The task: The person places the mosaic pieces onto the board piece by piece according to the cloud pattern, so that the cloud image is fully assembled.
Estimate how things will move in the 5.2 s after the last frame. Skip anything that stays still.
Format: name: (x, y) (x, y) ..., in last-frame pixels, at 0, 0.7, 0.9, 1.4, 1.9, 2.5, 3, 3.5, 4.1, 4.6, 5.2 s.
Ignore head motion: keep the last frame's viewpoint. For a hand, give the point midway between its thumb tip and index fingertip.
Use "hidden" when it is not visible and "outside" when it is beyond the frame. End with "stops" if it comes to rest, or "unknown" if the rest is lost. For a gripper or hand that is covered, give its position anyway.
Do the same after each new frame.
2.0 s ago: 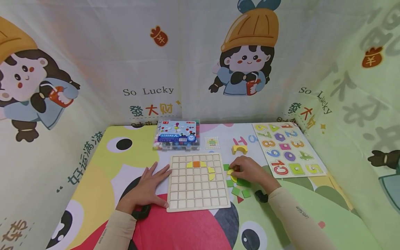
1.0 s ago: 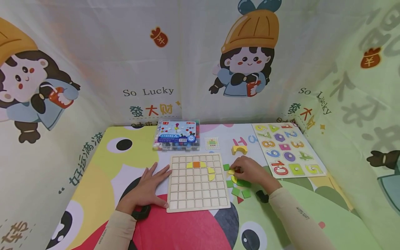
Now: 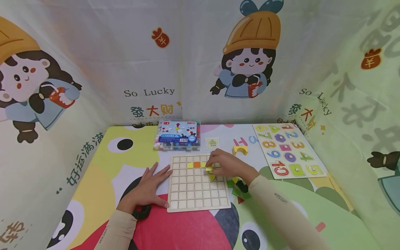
yellow square tile: (209, 169) (185, 171) stops
right hand: (209, 171) (184, 174) (181, 174) (182, 175) (182, 175) (185, 171) (209, 167) (228, 176) (234, 183) (236, 183) (233, 180)

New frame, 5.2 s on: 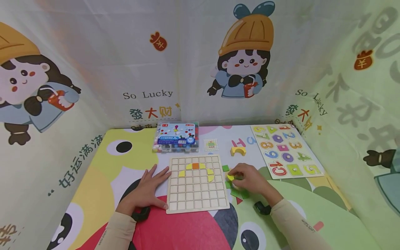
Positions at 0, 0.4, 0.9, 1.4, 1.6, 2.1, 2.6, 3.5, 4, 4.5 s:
yellow quarter-circle tile: (231, 178) (219, 177) (195, 177) (182, 180) stops
right hand: (231, 180) (218, 179) (195, 181) (181, 184) stops

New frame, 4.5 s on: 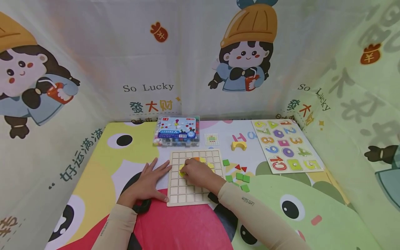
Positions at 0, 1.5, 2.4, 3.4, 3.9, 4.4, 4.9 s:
green square tile: (246, 178) hidden (246, 178) (230, 170) (206, 164) (192, 167) (189, 167)
right hand: (181, 177) (234, 178) (248, 182) (231, 172) (206, 166) (191, 169) (188, 169)

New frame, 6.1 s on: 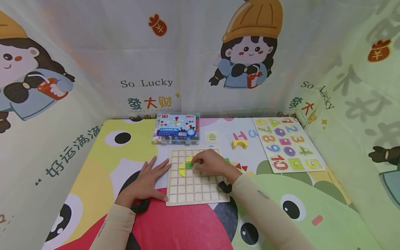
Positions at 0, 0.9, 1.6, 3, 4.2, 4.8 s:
green square tile: hidden hidden (240, 175) (218, 165) (196, 165) (196, 166)
right hand: (193, 167) (234, 175) (242, 178) (218, 167) (195, 168) (195, 168)

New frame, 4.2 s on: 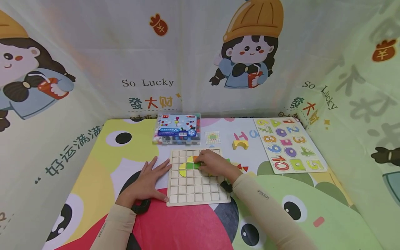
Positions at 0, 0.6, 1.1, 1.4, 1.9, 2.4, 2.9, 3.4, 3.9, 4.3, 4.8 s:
green square tile: (230, 179) (230, 179) (230, 179) (230, 179) (230, 179) (230, 179) (231, 179) (232, 176) (235, 175) (236, 172) (227, 168)
right hand: (196, 168) (195, 168) (200, 169) (209, 171) (226, 179) (233, 183) (230, 182) (232, 179) (237, 177) (237, 175) (228, 170)

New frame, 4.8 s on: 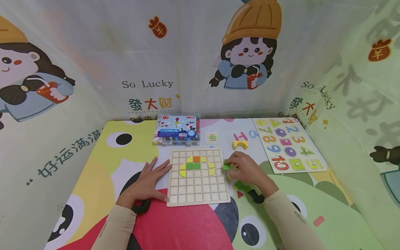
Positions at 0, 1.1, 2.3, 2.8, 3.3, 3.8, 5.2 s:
green square tile: (226, 167) (204, 166) stops
right hand: (227, 169) (204, 167) (204, 169) (217, 167) (234, 176) (245, 185) (246, 188)

